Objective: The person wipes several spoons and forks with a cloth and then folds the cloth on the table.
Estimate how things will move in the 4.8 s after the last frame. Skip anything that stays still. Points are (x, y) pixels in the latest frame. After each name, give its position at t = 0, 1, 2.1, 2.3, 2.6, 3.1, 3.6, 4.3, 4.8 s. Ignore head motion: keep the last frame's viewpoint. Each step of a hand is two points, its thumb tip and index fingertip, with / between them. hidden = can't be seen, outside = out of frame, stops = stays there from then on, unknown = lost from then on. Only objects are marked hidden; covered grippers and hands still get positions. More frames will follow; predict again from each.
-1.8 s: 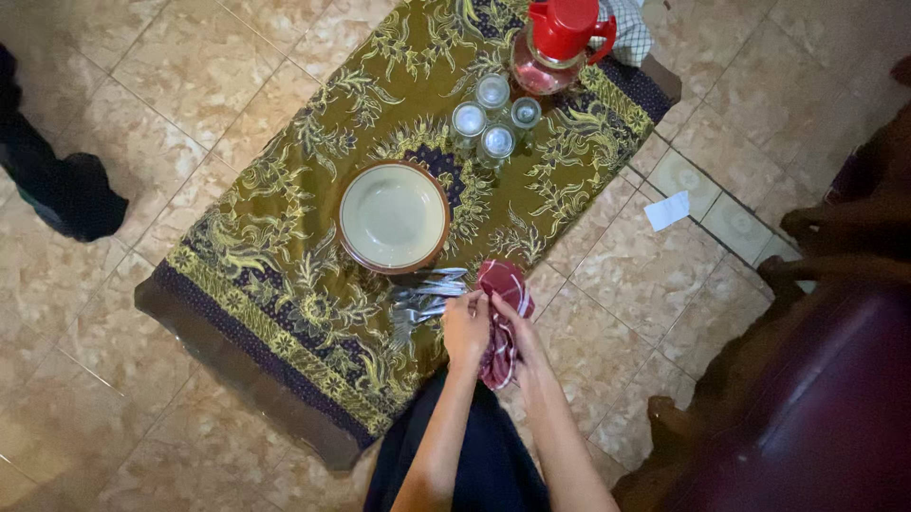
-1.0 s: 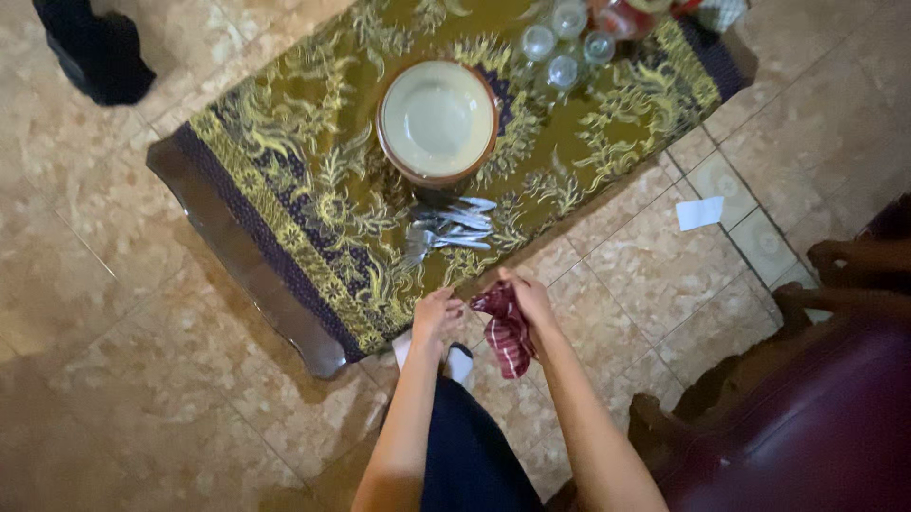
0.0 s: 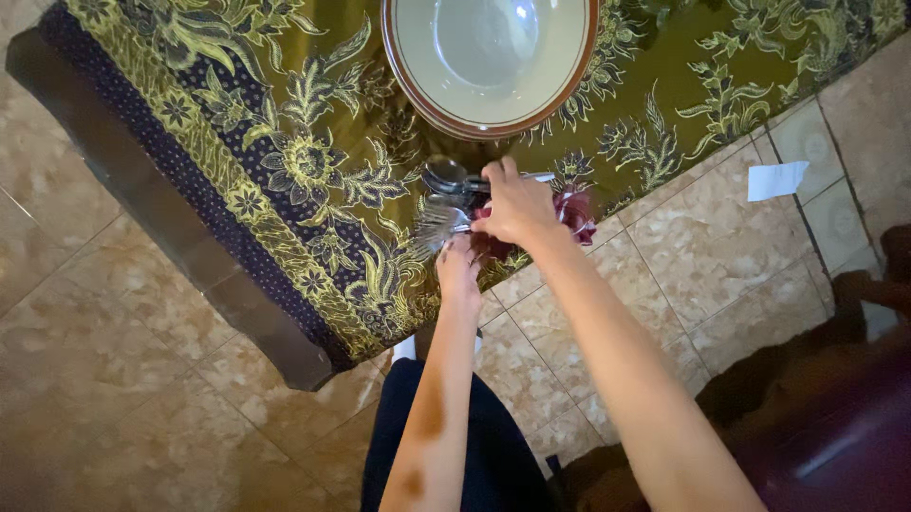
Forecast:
maroon checked cloth: (548, 223) (433, 304) (430, 303) (434, 323) (462, 369) (272, 394) (183, 465) outside outside
metal spoon: hidden (399, 223) (400, 243) (403, 245) (438, 282) (205, 333) (99, 387) (106, 408) (165, 478)
bunch of forks and spoons: (458, 203) (379, 229) (356, 242) (363, 271) stops
left hand: (463, 237)/(466, 233) (405, 238)/(399, 230) (374, 260)/(331, 257) (378, 271)/(381, 260) (431, 304)/(437, 295) (213, 354)/(236, 354) (113, 391)/(151, 390) (85, 438)/(112, 404) outside/(160, 463)
right hand: (475, 231)/(491, 174) (404, 258)/(412, 246) (412, 260)/(421, 259) (413, 272)/(417, 263) (446, 304)/(446, 298) (210, 358)/(262, 354) (57, 491)/(160, 405) outside/(146, 488) outside

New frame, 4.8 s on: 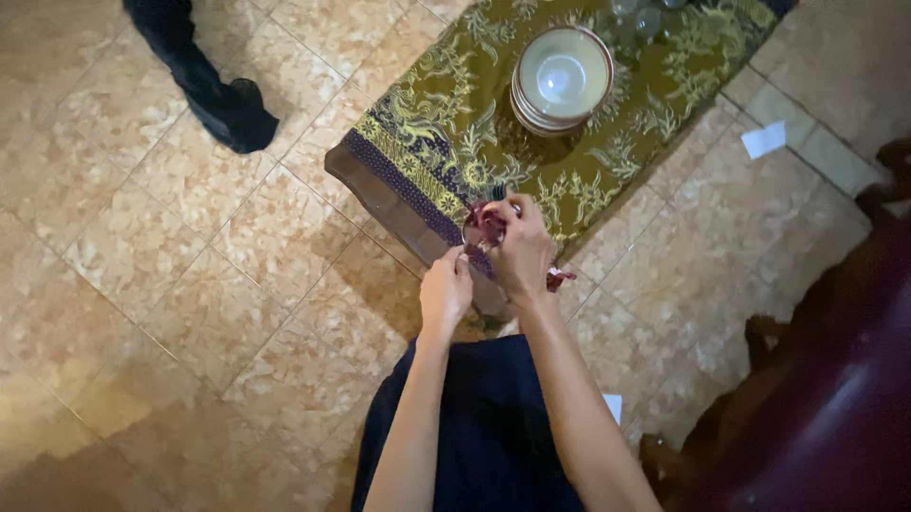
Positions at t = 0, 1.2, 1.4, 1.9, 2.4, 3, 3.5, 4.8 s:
maroon checked cloth: (491, 232) (522, 152) (530, 137) (560, 145) (530, 149) (523, 173) (537, 184) (518, 198)
metal spoon: (468, 242) (492, 172) (503, 166) (536, 135) (525, 129) (510, 111) (497, 132) (460, 156)
left hand: (461, 255)/(460, 246) (497, 195)/(491, 186) (502, 186)/(499, 190) (530, 166)/(543, 170) (527, 166)/(511, 156) (508, 162)/(478, 168) (496, 129)/(495, 136) (428, 127)/(436, 122)
right hand: (484, 222)/(488, 209) (513, 156)/(515, 145) (523, 140)/(520, 125) (577, 72)/(541, 90) (562, 79)/(509, 112) (520, 119)/(504, 147) (511, 136)/(503, 159) (501, 169)/(521, 202)

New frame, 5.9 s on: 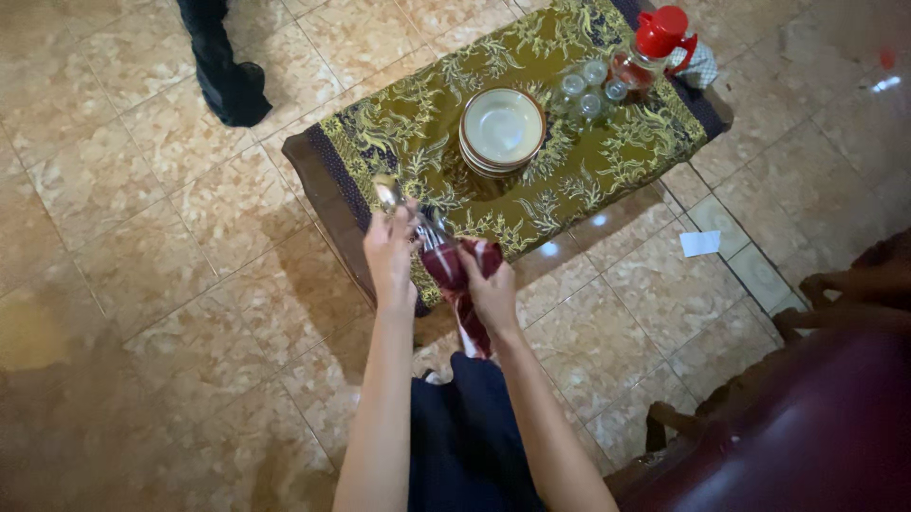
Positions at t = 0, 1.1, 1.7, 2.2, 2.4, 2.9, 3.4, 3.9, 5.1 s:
maroon checked cloth: (458, 273) (599, 219) (598, 218) (580, 216) (579, 218) (590, 224) (556, 230) (558, 227) (592, 228)
metal spoon: (401, 210) (577, 141) (565, 158) (551, 169) (550, 167) (546, 152) (546, 152) (546, 152) (559, 155)
left hand: (398, 206)/(395, 200) (570, 181)/(576, 180) (561, 193)/(564, 189) (554, 213)/(548, 209) (559, 217)/(550, 207) (547, 230)/(544, 223) (454, 197)/(454, 209) (449, 184)/(460, 186) (505, 261)/(513, 265)
right hand: (459, 253)/(456, 247) (587, 202)/(592, 216) (580, 204)/(584, 213) (572, 207)/(579, 205) (566, 209)/(584, 213) (571, 201)/(585, 211) (554, 174)/(547, 199) (551, 176)/(543, 186) (576, 201)/(579, 201)

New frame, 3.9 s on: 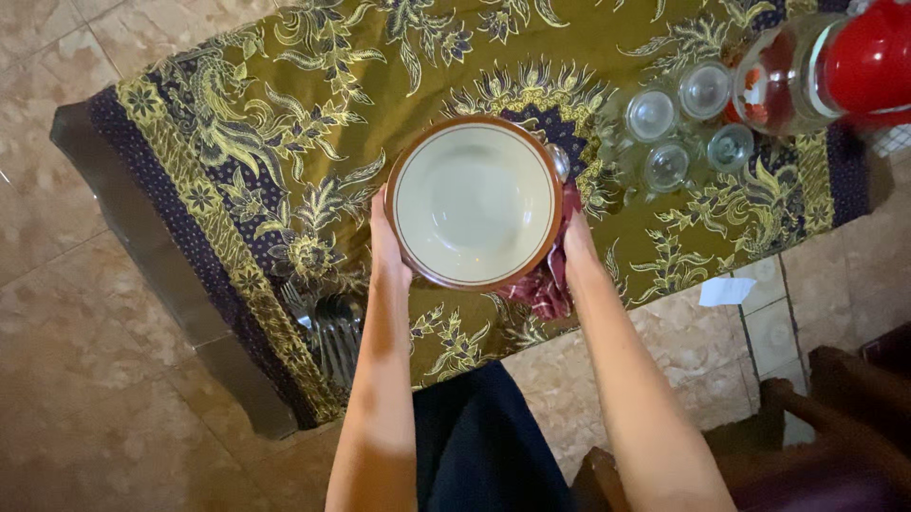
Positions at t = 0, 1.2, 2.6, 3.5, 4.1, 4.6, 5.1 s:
maroon checked cloth: (547, 282) (596, 305) (486, 346) (438, 352) (457, 349) (465, 412) outside
metal spoon: (561, 168) (590, 195) (605, 222) stops
metal spoon: hidden hidden hidden (396, 291) (402, 277) (400, 328) outside
stack of brown-rimmed plates: (474, 202) (480, 222) stops
left hand: (378, 193)/(402, 181) (458, 296)/(470, 295) (426, 325)/(433, 316) (369, 319)/(366, 317) (410, 309)/(397, 313) (410, 350)/(400, 345) outside
right hand: (564, 191)/(548, 194) (589, 251)/(595, 246) (471, 290)/(481, 286) (434, 328)/(437, 314) (468, 330)/(467, 322) (459, 383)/(470, 361) outside

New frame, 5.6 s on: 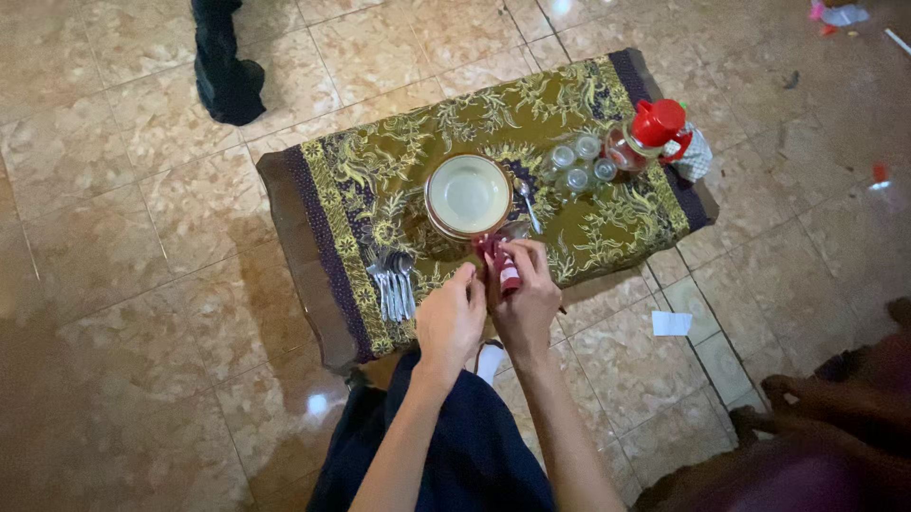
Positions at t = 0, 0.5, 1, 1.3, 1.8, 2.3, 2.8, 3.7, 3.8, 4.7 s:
maroon checked cloth: (503, 267) (555, 262) (522, 262) (501, 263) (486, 268) (488, 282) (466, 326) (464, 343) stops
metal spoon: (484, 262) (514, 254) (519, 255) (513, 247) (494, 225) (509, 225) (473, 252) (462, 254) (462, 253) (453, 247)
left hand: (479, 277)/(475, 280) (492, 278)/(494, 287) (496, 284)/(498, 283) (500, 269)/(485, 261) (485, 257)/(469, 244) (490, 274)/(479, 253) (470, 244)/(463, 234) (464, 235)/(479, 247) (464, 232)/(478, 247) (448, 219)/(464, 235)
right hand: (491, 257)/(504, 243) (560, 222)/(566, 212) (567, 220)/(531, 208) (552, 229)/(510, 218) (528, 248)/(496, 237) (509, 243)/(500, 235) (484, 260)/(483, 258) (476, 265)/(471, 264) (476, 264)/(471, 264) (468, 268)/(468, 272)

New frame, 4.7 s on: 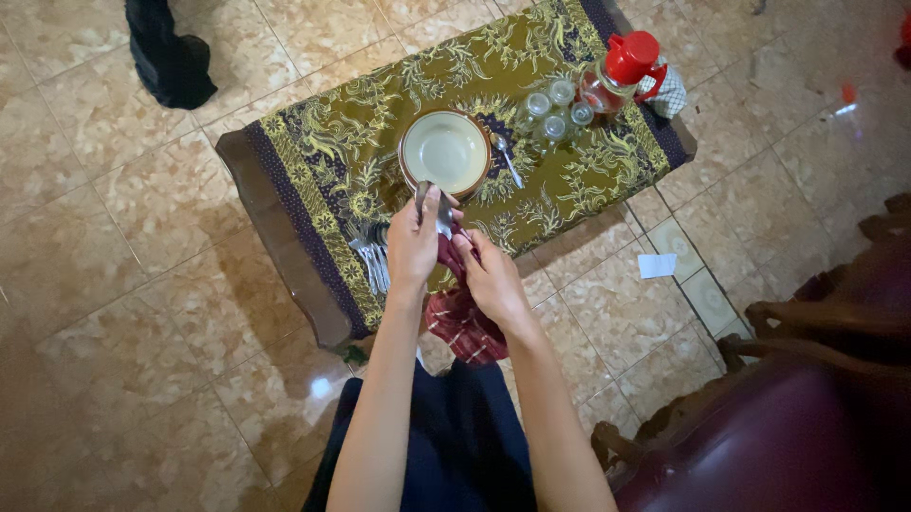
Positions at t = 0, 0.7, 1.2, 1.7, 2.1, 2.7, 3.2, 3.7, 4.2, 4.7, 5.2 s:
maroon checked cloth: (463, 310) (462, 304) (462, 300) (458, 314) (465, 338) (551, 271) (555, 235) (536, 228) (562, 230) (563, 233) (550, 235)
metal spoon: (441, 218) (436, 214) (434, 209) (393, 186) (452, 207) (534, 182) (520, 186) (496, 194) (500, 189) (500, 189) (510, 184)
left hand: (433, 188)/(451, 204) (425, 178)/(442, 193) (421, 170)/(442, 187) (363, 118)/(389, 140) (430, 153)/(450, 168) (512, 149)/(529, 164) (518, 203)/(519, 206) (496, 204)/(496, 208) (500, 212)/(494, 215) (502, 215)/(499, 214) (506, 219)/(505, 219)
right hand: (459, 238)/(460, 242) (457, 242)/(461, 245) (456, 242)/(459, 245) (456, 257)/(451, 264) (483, 253)/(458, 255) (550, 227)/(533, 232) (542, 221)/(538, 220) (526, 215)/(528, 209) (513, 215)/(516, 196) (516, 221)/(511, 194) (518, 226)/(516, 210)

